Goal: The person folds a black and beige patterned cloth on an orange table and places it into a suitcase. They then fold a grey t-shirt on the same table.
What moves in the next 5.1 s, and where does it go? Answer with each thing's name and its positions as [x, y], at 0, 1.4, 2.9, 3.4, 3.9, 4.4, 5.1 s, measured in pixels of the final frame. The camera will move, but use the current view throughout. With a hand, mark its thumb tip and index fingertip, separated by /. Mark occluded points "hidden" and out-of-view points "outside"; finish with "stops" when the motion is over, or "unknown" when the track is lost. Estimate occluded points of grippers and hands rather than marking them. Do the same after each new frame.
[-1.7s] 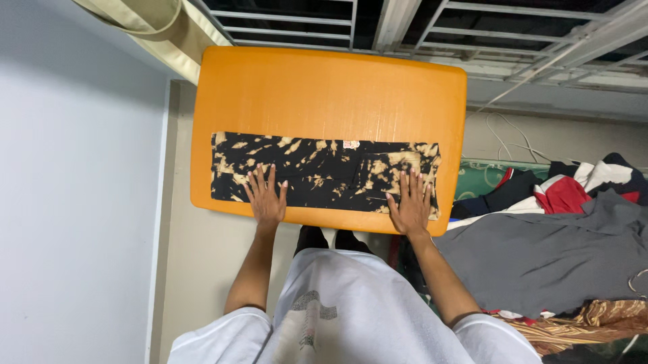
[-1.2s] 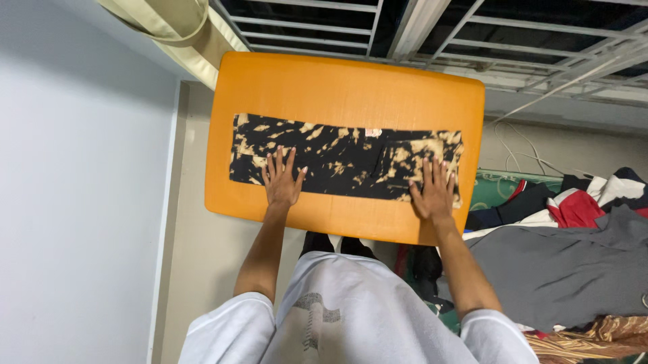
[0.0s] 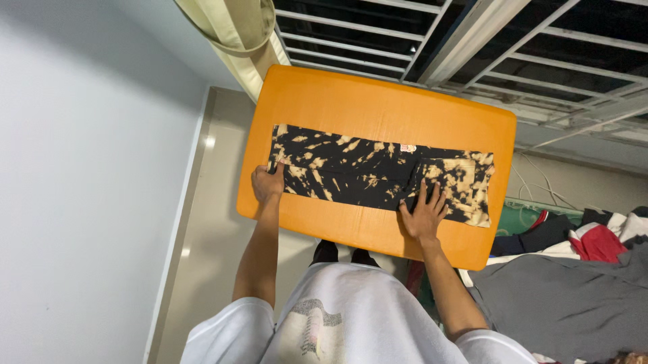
black and beige patterned cloth: [377, 174] [375, 151] [383, 137] stops
left hand: [283, 162]/[269, 169] [372, 218]/[371, 199] [347, 211]/[357, 201] [353, 203]/[356, 199] [349, 203]/[341, 199] [343, 203]/[351, 202] [347, 204]/[347, 198]
right hand: [401, 203]/[425, 181] [374, 108]/[386, 87] [369, 225]/[374, 204] [378, 214]/[375, 208] [386, 213]/[386, 211] [397, 220]/[397, 205] [392, 218]/[388, 208]

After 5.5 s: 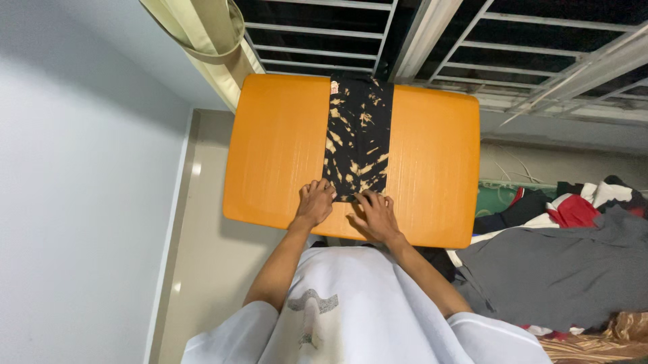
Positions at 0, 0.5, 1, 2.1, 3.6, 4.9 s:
black and beige patterned cloth: [359, 134] [361, 133] [360, 131] [360, 138] [360, 145] [360, 155]
left hand: [332, 198]/[334, 194] [342, 205]/[346, 195] [340, 196]/[342, 187] [348, 206]/[348, 196] [349, 212]/[350, 204] [360, 218]/[359, 203]
right hand: [354, 214]/[358, 195] [362, 203]/[357, 193] [358, 199]/[362, 184] [365, 207]/[363, 196] [362, 220]/[365, 203] [370, 215]/[367, 205]

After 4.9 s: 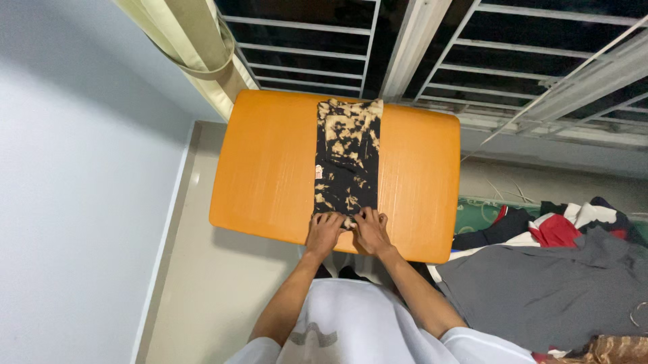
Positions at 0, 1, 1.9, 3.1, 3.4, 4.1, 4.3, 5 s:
black and beige patterned cloth: [347, 167] [347, 168] [347, 170] [351, 174] [347, 175] [347, 183] [345, 185] [346, 189]
left hand: [345, 228]/[345, 214] [350, 219]/[348, 205] [343, 218]/[342, 207] [342, 216]/[338, 204] [342, 209]/[340, 203] [342, 213]/[345, 199] [343, 211]/[342, 199] [346, 214]/[347, 195]
right hand: [355, 226]/[353, 216] [357, 223]/[354, 208] [360, 224]/[359, 206] [337, 201]/[350, 178] [349, 225]/[354, 199] [354, 216]/[357, 195] [349, 219]/[351, 198] [348, 223]/[352, 197]

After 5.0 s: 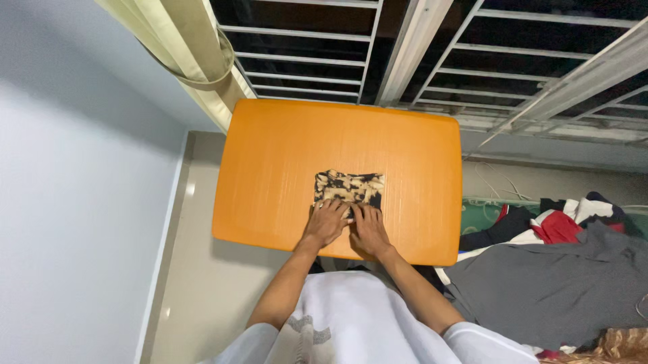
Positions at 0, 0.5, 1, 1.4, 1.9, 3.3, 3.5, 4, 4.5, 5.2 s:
black and beige patterned cloth: [348, 197] [346, 206] [345, 204] [349, 207] [344, 205] [354, 209] [356, 212] [357, 209] [351, 207] [414, 261]
left hand: [349, 223]/[349, 203] [347, 230]/[348, 207] [354, 222]/[349, 201] [349, 226]/[348, 209] [351, 219]/[344, 201] [356, 223]/[350, 200] [354, 225]/[353, 201] [352, 224]/[347, 204] [357, 207]/[357, 208] [426, 268]/[422, 264]
right hand: [352, 231]/[354, 204] [356, 224]/[359, 202] [350, 191]/[346, 184] [333, 190]/[334, 188] [346, 185]/[349, 179] [366, 227]/[363, 201] [366, 225]/[365, 199] [365, 229]/[385, 207] [375, 231]/[371, 225] [440, 293]/[431, 289]

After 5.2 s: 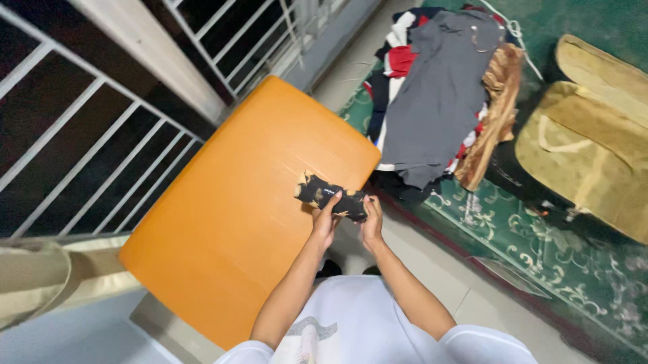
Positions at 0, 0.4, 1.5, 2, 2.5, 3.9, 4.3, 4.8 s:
black and beige patterned cloth: [332, 199] [400, 204] [460, 206] [489, 194] [537, 178] [539, 139] [543, 140] [556, 135]
left hand: [339, 195]/[339, 194] [390, 182]/[391, 185] [468, 189]/[472, 188] [512, 171]/[508, 168] [572, 155]/[567, 151] [569, 98]/[562, 109] [559, 103]/[556, 109] [602, 109]/[590, 90]
right hand: [368, 197]/[363, 201] [452, 211]/[447, 213] [543, 209]/[531, 207] [581, 191]/[559, 189] [637, 174]/[621, 169] [610, 127]/[603, 129] [610, 119]/[629, 111] [614, 128]/[631, 109]

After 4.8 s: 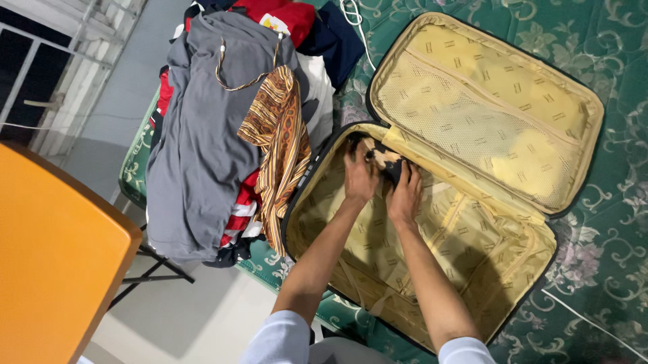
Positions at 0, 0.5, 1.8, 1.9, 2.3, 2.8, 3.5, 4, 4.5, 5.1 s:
black and beige patterned cloth: [383, 160] [381, 159] [386, 159] [388, 158] [401, 145] stops
grey garment with drawstring: [206, 129] [206, 129] [206, 129] [206, 129] [206, 129] [206, 129] [206, 129] [231, 146] [234, 142] [233, 190]
left hand: [374, 164]/[357, 138] [372, 172]/[356, 142] [379, 196]/[360, 161] [380, 199]/[364, 172] [366, 224]/[361, 200] [315, 266]/[306, 245] [188, 250]/[152, 242] [155, 243]/[153, 236] [183, 255]/[191, 247] [122, 245]/[133, 230]
right hand: [391, 187]/[405, 160] [391, 185]/[404, 161] [385, 201]/[396, 176] [383, 208]/[389, 182] [374, 222]/[365, 198] [319, 257]/[304, 234] [231, 256]/[224, 227] [207, 235]/[218, 216] [205, 213]/[205, 198] [209, 239]/[215, 221]

